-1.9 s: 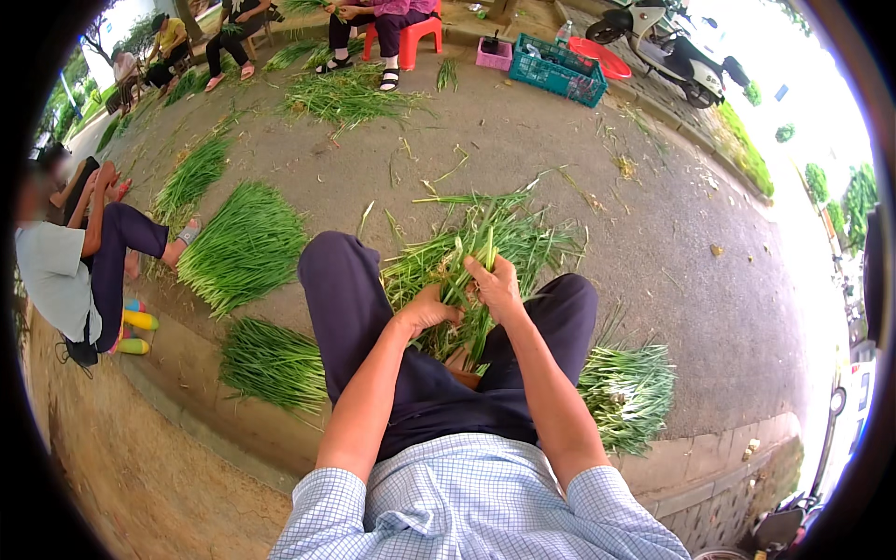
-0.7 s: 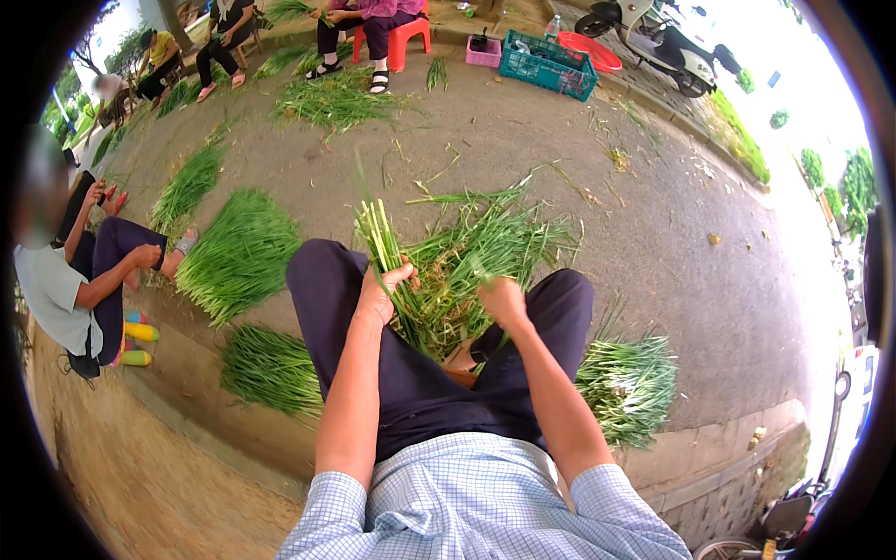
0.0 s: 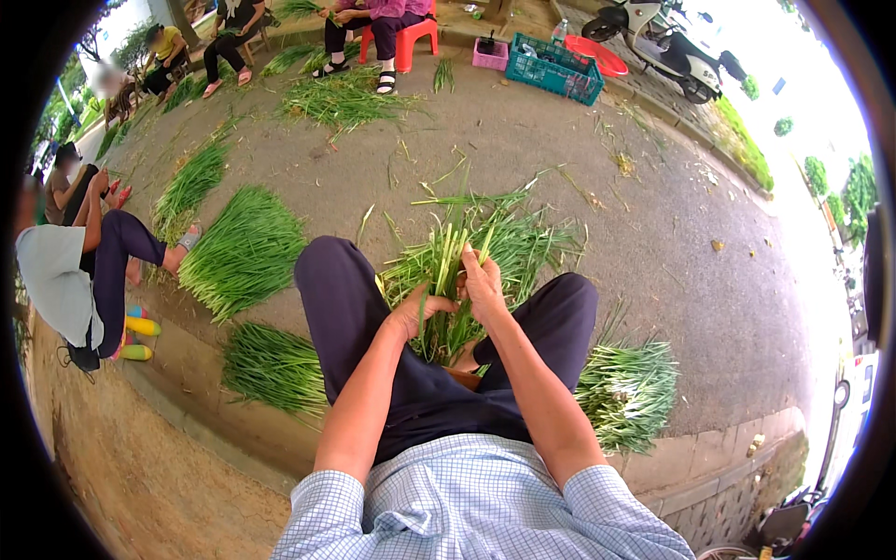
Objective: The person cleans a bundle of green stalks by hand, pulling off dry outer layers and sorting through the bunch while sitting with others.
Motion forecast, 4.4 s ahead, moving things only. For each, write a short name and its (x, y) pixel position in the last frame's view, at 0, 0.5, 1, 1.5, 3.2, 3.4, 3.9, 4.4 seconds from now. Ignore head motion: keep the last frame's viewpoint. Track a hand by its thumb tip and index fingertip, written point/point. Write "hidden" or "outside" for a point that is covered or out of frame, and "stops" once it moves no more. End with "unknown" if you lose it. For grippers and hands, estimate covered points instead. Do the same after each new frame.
bundle of green stalks: (441, 287) (444, 284) (445, 288) (454, 286) (431, 277) (447, 274) (481, 266) (449, 322)
left hand: (459, 306)/(462, 288) (464, 313)/(465, 297) (465, 315)/(466, 303) (468, 322)/(469, 311) (454, 282)/(451, 280) (453, 295)/(450, 277) (429, 320)/(418, 331) (435, 283)/(461, 311)
right hand: (465, 247)/(457, 257) (476, 227)/(476, 217) (471, 250)/(468, 238) (485, 228)/(484, 237) (425, 323)/(437, 301) (438, 309)/(441, 306) (465, 280)/(466, 274) (449, 335)/(447, 306)

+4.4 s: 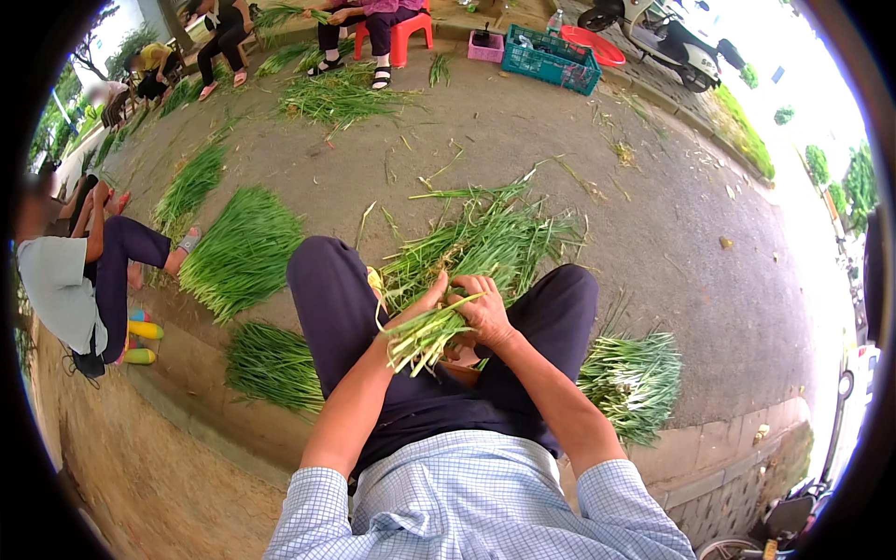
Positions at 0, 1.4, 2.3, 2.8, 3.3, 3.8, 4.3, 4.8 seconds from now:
bundle of green stalks: (451, 315) (449, 282) (424, 276) (438, 285) stops
left hand: (437, 276)/(463, 304) (454, 314)/(453, 300) (417, 310)/(416, 297) (433, 323)/(433, 313) (431, 322)/(431, 313) (430, 321)/(429, 313) (431, 317)/(430, 307) (433, 329)/(435, 311)
right hand: (451, 328)/(449, 298) (481, 253)/(490, 246) (480, 297)/(481, 289) (499, 251)/(500, 251) (512, 246)/(511, 244) (521, 249)/(517, 253) (496, 308)/(497, 301) (486, 231)/(503, 251)

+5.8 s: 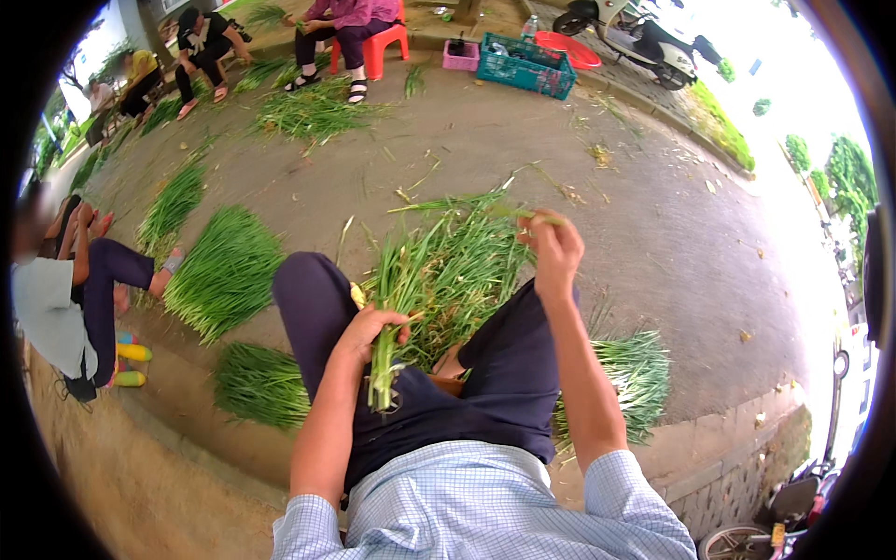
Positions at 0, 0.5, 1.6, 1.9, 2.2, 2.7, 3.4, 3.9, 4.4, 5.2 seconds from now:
left hand: (405, 316)/(409, 317) (412, 309)/(418, 296) (417, 321)/(417, 306) (414, 318)/(412, 304) (408, 312)/(406, 304) (410, 314)/(406, 303) (419, 324)/(412, 306) (417, 327)/(414, 308) (411, 321)/(405, 303) (419, 327)/(417, 302)
right hand: (540, 219)/(537, 211) (423, 335)/(421, 326) (461, 269)/(459, 263) (493, 254)/(491, 247) (555, 240)/(553, 233) (450, 285)/(451, 280) (441, 268)/(442, 279) (488, 257)/(488, 267) (583, 253)/(579, 256) (440, 256)/(454, 245)

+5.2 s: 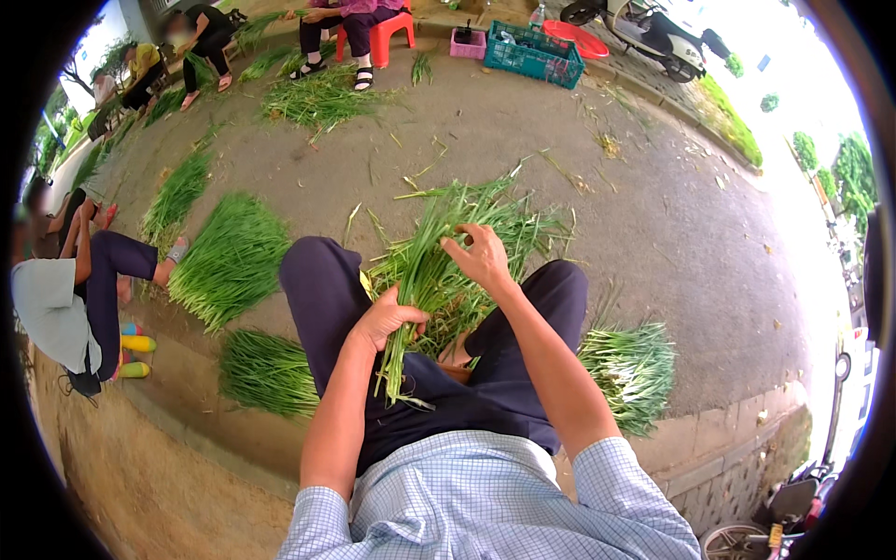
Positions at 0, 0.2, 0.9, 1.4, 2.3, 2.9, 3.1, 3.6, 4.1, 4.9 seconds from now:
right hand: (448, 243)/(462, 232) (450, 247)/(459, 246) (509, 228)/(507, 235) (555, 216)/(549, 227) (489, 230)/(493, 223) (502, 237)/(497, 229) (534, 217)/(532, 208) (504, 278)/(494, 273) (457, 254)/(461, 257) (535, 236)/(532, 240)

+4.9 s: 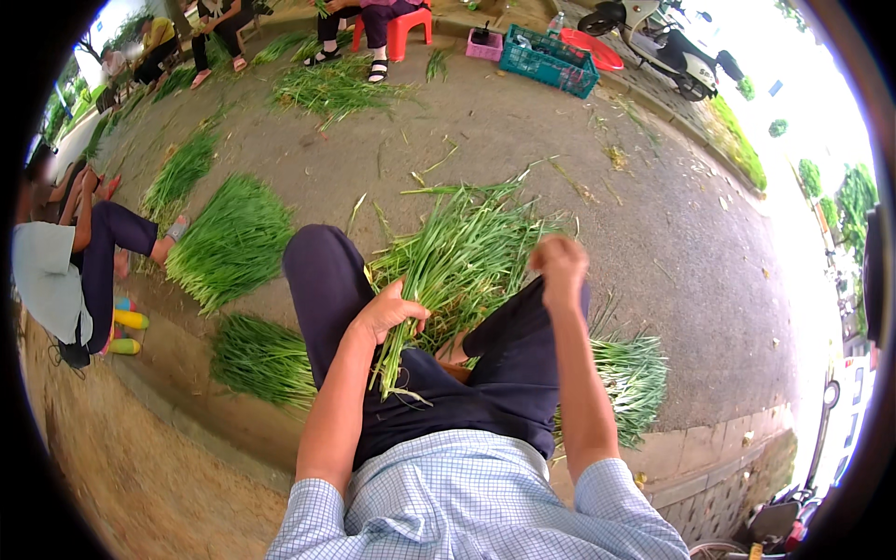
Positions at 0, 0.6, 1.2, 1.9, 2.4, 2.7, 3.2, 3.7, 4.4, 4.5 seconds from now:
right hand: (544, 240)/(541, 244) (451, 256)/(452, 259) (551, 233)/(543, 240) (455, 249)/(457, 263) (477, 255)/(474, 261) (535, 242)/(528, 248) (596, 241)/(590, 245) (445, 254)/(456, 245) (481, 242)/(477, 240) (476, 244)/(473, 242)

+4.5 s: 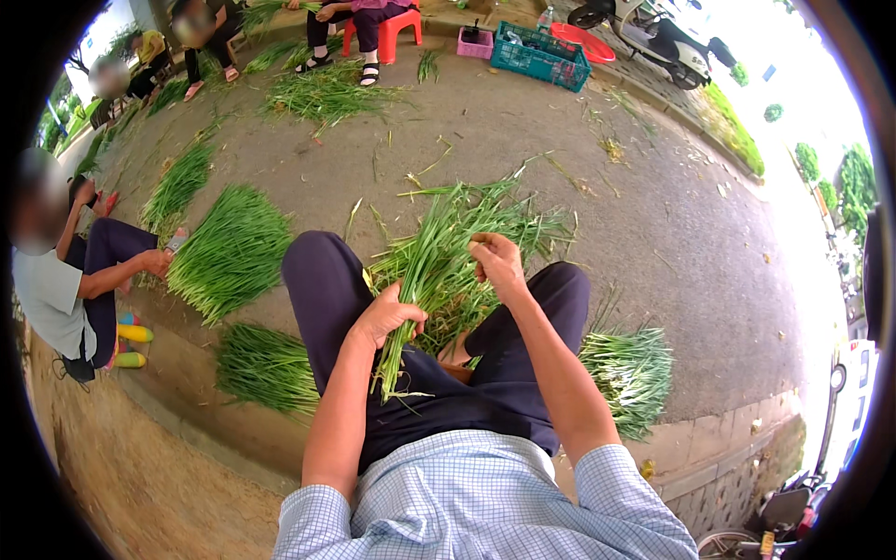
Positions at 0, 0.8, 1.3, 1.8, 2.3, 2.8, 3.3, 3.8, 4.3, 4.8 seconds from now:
right hand: (472, 243)/(470, 241) (507, 234)/(506, 235) (530, 262)/(527, 262) (435, 266)/(443, 267) (504, 244)/(506, 249) (430, 280)/(434, 271) (427, 280)/(432, 275) (428, 277)/(432, 280) (488, 249)/(486, 256) (565, 234)/(563, 242)

